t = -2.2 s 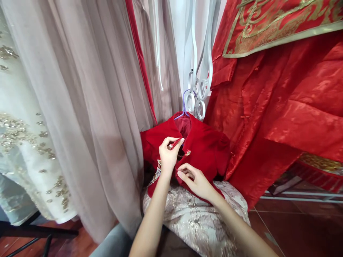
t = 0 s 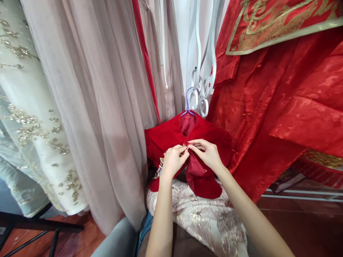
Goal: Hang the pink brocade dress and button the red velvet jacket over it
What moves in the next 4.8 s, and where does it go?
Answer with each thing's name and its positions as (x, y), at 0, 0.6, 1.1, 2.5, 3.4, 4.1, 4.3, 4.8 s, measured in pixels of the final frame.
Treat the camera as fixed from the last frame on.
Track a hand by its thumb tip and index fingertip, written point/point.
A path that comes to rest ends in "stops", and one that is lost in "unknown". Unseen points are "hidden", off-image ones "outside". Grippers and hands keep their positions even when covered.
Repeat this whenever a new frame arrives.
left hand: (187, 151)/(191, 151) (189, 152)/(190, 156) (189, 150)/(191, 155) (165, 159)/(163, 159) (168, 159)/(167, 154) (168, 158)/(167, 155) (168, 157)/(168, 155) (167, 157)/(165, 152)
right hand: (190, 147)/(189, 143) (189, 147)/(188, 144) (190, 146)/(189, 143) (176, 181)/(177, 166) (170, 156)/(168, 155) (170, 155)/(167, 154) (169, 154)/(168, 152) (171, 161)/(172, 159)

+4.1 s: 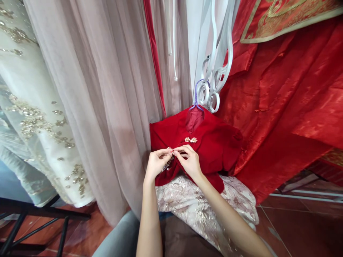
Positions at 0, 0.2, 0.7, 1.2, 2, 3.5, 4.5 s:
left hand: (174, 154)/(173, 151) (174, 154)/(174, 151) (173, 153)/(171, 148) (170, 174)/(169, 167) (170, 176)/(172, 173) (175, 175)/(175, 172) (170, 171)/(170, 171)
right hand: (176, 151)/(173, 150) (176, 151)/(174, 148) (178, 158)/(179, 155) (184, 176)/(186, 170) (181, 179)/(173, 167) (179, 171)/(176, 161) (201, 168)/(200, 167)

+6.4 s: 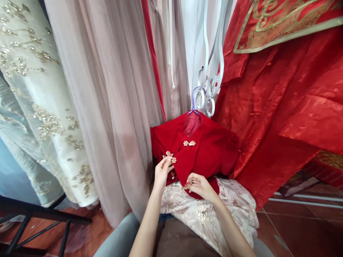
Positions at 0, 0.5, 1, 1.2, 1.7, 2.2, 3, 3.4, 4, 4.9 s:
red velvet jacket: (193, 150) (193, 150) (193, 150) (195, 150) (197, 151) (198, 151) (195, 132) (191, 133) (190, 147) (190, 147)
pink brocade dress: (199, 211) (199, 211) (199, 211) (199, 211) (199, 211) (199, 211) (199, 211) (199, 211) (205, 196) (204, 200)
left hand: (171, 158)/(172, 156) (174, 157)/(171, 157) (182, 150)/(183, 147) (190, 146)/(189, 144) (192, 146)/(195, 147) (191, 146)/(190, 147) (156, 142)/(153, 129) (146, 127)/(149, 128) (160, 132)/(160, 123) (169, 172)/(166, 175)
right hand: (189, 189)/(188, 184) (189, 189)/(189, 184) (189, 188)/(191, 185) (188, 187)/(189, 184) (188, 187)/(191, 184) (193, 179)/(195, 178) (206, 143)/(222, 135) (215, 133)/(222, 135) (225, 133)/(223, 132) (247, 156)/(244, 155)

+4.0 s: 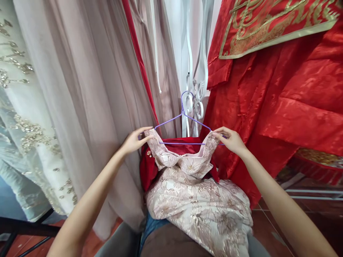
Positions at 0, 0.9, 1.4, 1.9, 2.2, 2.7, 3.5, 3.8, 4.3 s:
left hand: (152, 137)/(151, 128) (161, 177)/(159, 180) (162, 137)/(161, 140) (154, 132)/(154, 134) (155, 132)/(154, 134) (158, 135)/(157, 137) (138, 138)/(139, 136) (154, 129)/(155, 129) (150, 160)/(142, 149)
right hand: (214, 135)/(213, 134) (236, 155)/(234, 155) (231, 144)/(230, 145) (234, 142)/(236, 144) (234, 141)/(235, 143) (212, 134)/(210, 134) (213, 133)/(211, 132) (211, 132)/(210, 132) (212, 172)/(214, 167)

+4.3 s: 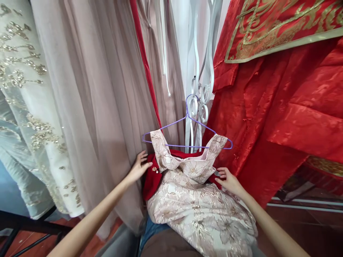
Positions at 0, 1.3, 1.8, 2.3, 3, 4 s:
red velvet jacket: (181, 155) (188, 140) (186, 139) (190, 142) (187, 142) (189, 157)
left hand: (152, 161)/(145, 150) (148, 115)/(148, 116) (146, 136)/(148, 132) (156, 126)/(152, 129) (167, 143)/(165, 141) (183, 151)/(181, 147)

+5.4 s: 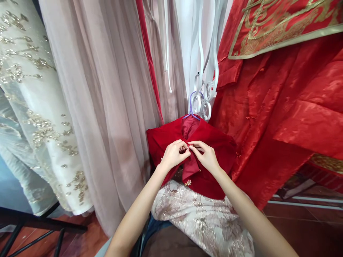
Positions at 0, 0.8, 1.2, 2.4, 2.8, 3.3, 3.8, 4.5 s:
left hand: (187, 151)/(188, 152) (187, 151)/(189, 151) (187, 151)/(189, 151) (187, 151)/(186, 151) (187, 150)/(185, 151) (185, 164)/(186, 157) (179, 167)/(183, 165) (175, 174)/(176, 175)
right hand: (192, 147)/(188, 144) (192, 148)/(189, 145) (192, 148)/(189, 145) (193, 150)/(190, 147) (193, 149)/(194, 145) (198, 167)/(203, 165) (179, 182)/(181, 169) (179, 176)/(180, 171)

